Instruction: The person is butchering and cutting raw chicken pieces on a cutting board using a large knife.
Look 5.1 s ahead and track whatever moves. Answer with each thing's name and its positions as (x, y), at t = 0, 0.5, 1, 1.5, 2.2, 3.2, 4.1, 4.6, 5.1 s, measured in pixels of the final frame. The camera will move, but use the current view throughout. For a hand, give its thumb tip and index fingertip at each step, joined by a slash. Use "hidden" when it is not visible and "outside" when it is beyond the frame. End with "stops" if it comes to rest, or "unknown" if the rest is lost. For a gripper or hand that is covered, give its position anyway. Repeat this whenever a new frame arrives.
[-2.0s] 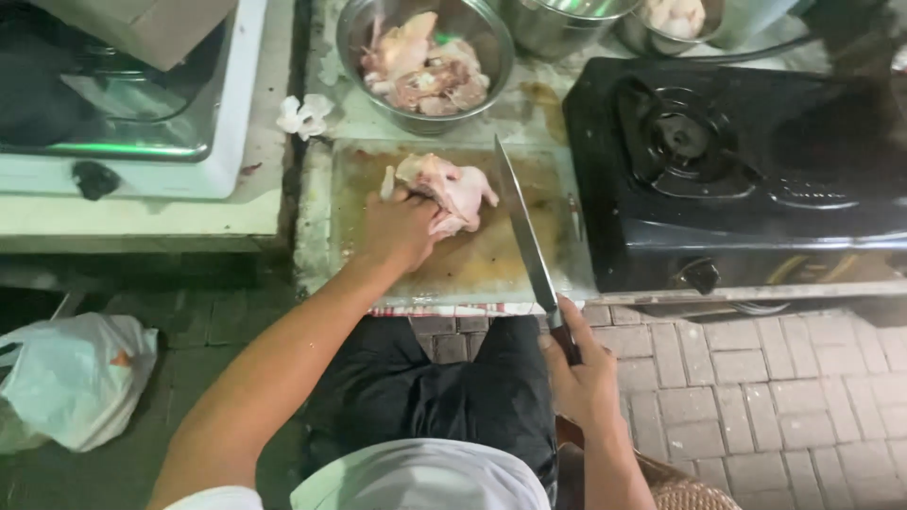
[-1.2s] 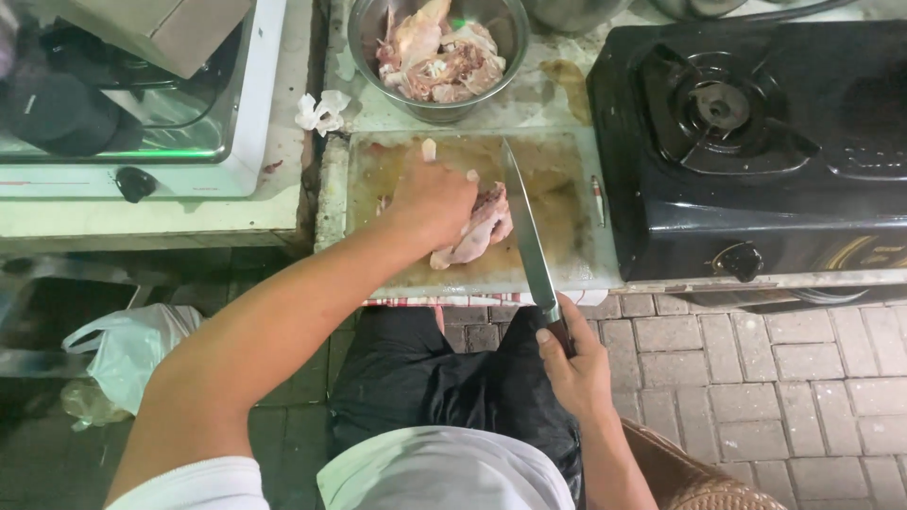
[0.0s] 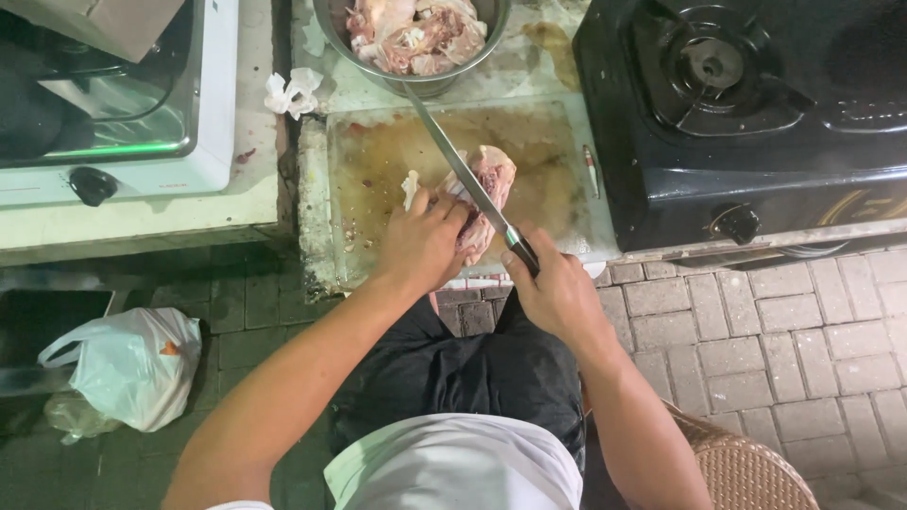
large kitchen knife with dark handle: (475, 188) (467, 189) (494, 249) (537, 260) (489, 276) (524, 271) (504, 267) (499, 280) (481, 286)
raw chicken piece with legs: (456, 205) (454, 208) (448, 218) (416, 224) (385, 235) (379, 240) stops
left hand: (466, 253)/(463, 211) (463, 254)/(461, 214) (455, 244)/(452, 226) (432, 244)/(425, 218) (434, 261)/(428, 224) (340, 239)/(342, 236) (231, 275)/(284, 271) (297, 254)/(310, 244) (433, 249)/(434, 227)
right hand: (506, 258)/(515, 241) (504, 261)/(508, 236) (536, 322)/(539, 292) (556, 336)/(558, 312) (506, 348)/(513, 319) (534, 350)/(539, 321) (521, 346)/(526, 321) (519, 354)/(526, 326) (504, 356)/(513, 307)

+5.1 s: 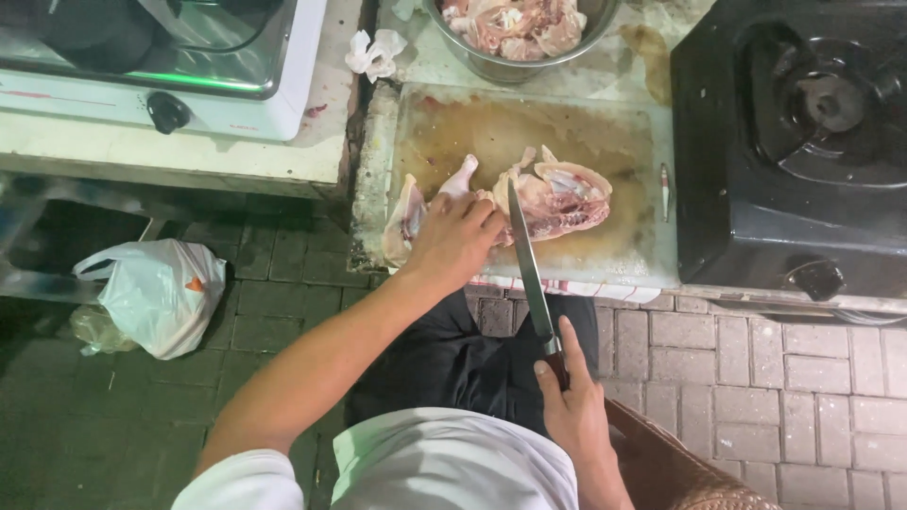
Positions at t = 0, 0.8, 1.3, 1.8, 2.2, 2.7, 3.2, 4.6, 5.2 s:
large kitchen knife with dark handle: (534, 288) (552, 286) (557, 287) (568, 268) (533, 280) (554, 291) (546, 293) (546, 307) (565, 315)
left hand: (492, 240)/(498, 217) (507, 238)/(515, 222) (496, 229)/(496, 228) (209, 351)/(199, 352) (289, 277)/(281, 268) (472, 260)/(474, 273) (493, 241)/(494, 251) (495, 235)/(499, 257) (496, 238)/(503, 253)
right hand: (546, 363)/(563, 316) (556, 368)/(572, 323) (563, 375)/(580, 331) (570, 358)/(588, 315) (545, 358)/(557, 315) (560, 375)/(575, 330) (560, 374)/(573, 330) (564, 389)/(573, 345) (578, 398)/(589, 356)

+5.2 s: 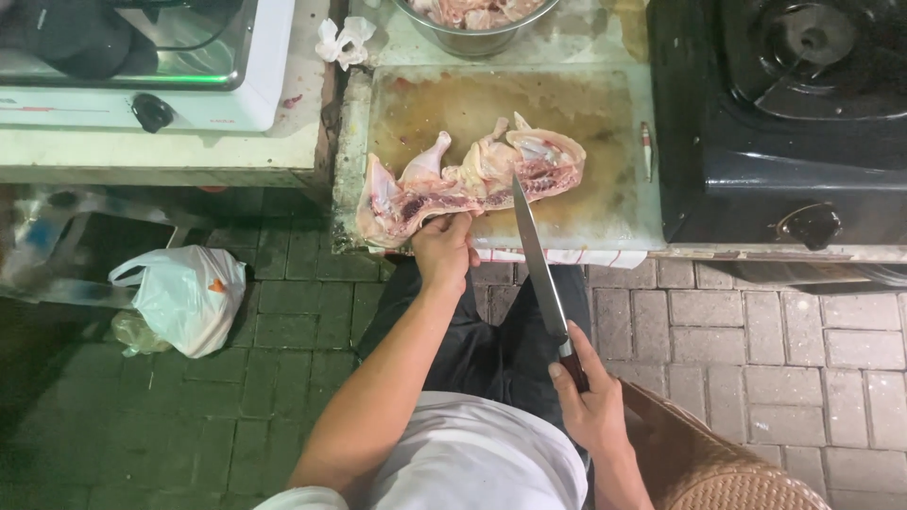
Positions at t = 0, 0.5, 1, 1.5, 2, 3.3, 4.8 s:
large kitchen knife with dark handle: (543, 283) (540, 282) (540, 286) (538, 285) (504, 273) (474, 212) (506, 264)
left hand: (468, 210)/(475, 225) (471, 209)/(472, 226) (473, 209)/(477, 229) (302, 264)/(314, 276) (255, 259)/(232, 224) (451, 213)/(452, 191) (447, 193)/(452, 142)
right hand: (559, 366)/(570, 324) (559, 365)/(569, 323) (557, 369)/(567, 327) (552, 366)/(564, 324) (520, 346)/(530, 303) (492, 279)/(494, 237) (517, 344)/(527, 296)

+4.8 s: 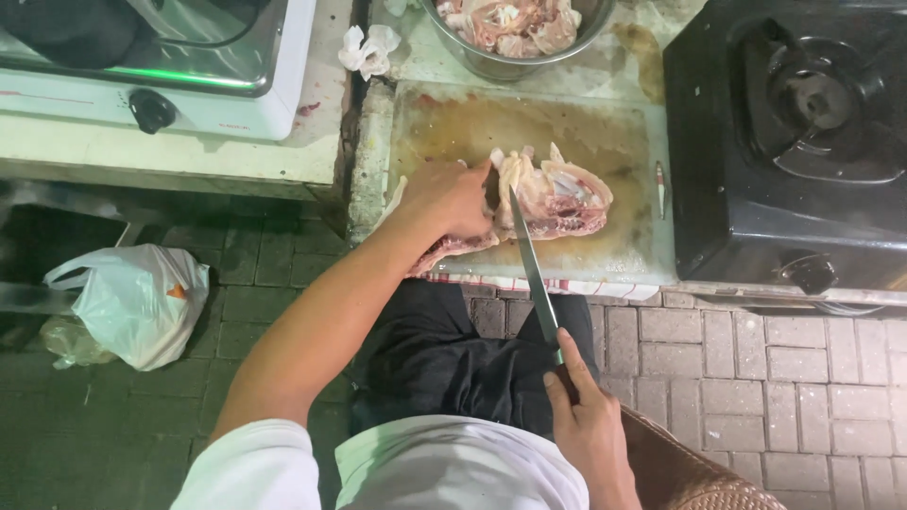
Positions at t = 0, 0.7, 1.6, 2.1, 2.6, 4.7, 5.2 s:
large kitchen knife with dark handle: (540, 297) (517, 287) (533, 294) (614, 314) (602, 317) hidden hidden
raw chicken piece with legs: (437, 227) (423, 222) (403, 192) (431, 190) (442, 189) (436, 183) (436, 183)
left hand: (484, 223)/(486, 171) (484, 241)/(474, 213) (461, 214)/(449, 185) (499, 221)/(483, 206) (494, 190)/(490, 185) unknown
right hand: (553, 379)/(560, 330) (531, 361)/(535, 314) (556, 367)/(559, 319) (611, 396)/(637, 353) (601, 401)/(621, 360) unknown

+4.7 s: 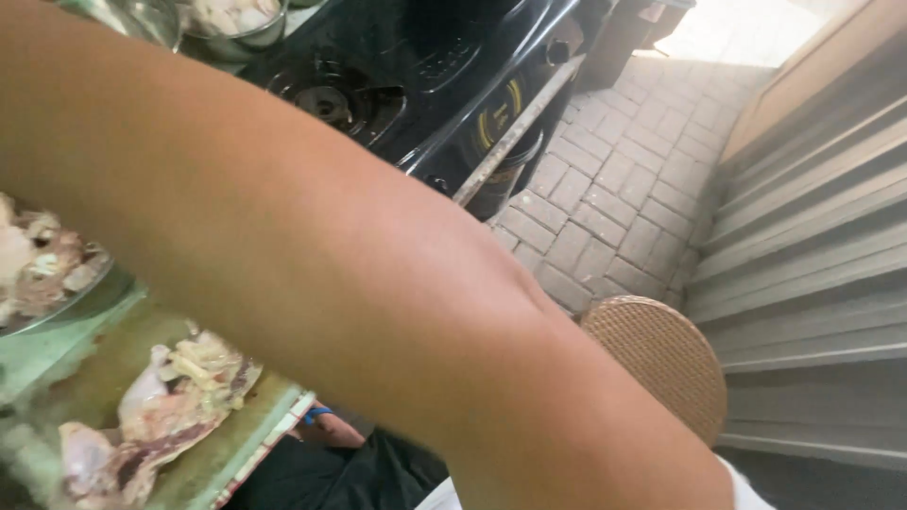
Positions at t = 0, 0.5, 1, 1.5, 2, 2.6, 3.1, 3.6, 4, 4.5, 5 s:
large kitchen knife with dark handle: hidden hidden (230, 229) (350, 303) (409, 307) (316, 388) (290, 425) (274, 387) (276, 365) (319, 331) (295, 366)
raw chicken piece with legs: (125, 439) (125, 439) (125, 439) (125, 439) (147, 438) (151, 439) (150, 449) (62, 425) (89, 390) (151, 379) (176, 417)

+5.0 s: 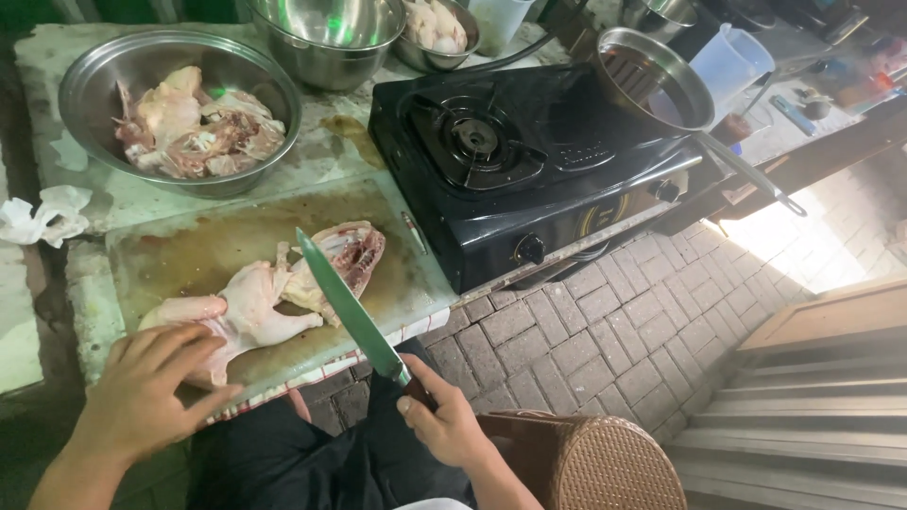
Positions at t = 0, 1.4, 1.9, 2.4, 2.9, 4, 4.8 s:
large kitchen knife with dark handle: (364, 330) (286, 374) (252, 349) (271, 379) (259, 364) (430, 390) (389, 351)
raw chicken piece with legs: (227, 320) (239, 324) (241, 322) (250, 325) (244, 316) (236, 290) (222, 283)
left hand: (235, 396)/(220, 345) (197, 344)/(182, 317) (202, 341)/(199, 324) (210, 324)/(194, 320) (200, 313)/(185, 312) (225, 283)/(222, 243) (298, 333)/(282, 375)
right hand: (404, 400)/(399, 359) (339, 432)/(325, 382) (296, 407)/(279, 358) (316, 424)/(295, 377) (298, 405)/(272, 359) (482, 447)/(467, 397) (425, 429)/(422, 378)

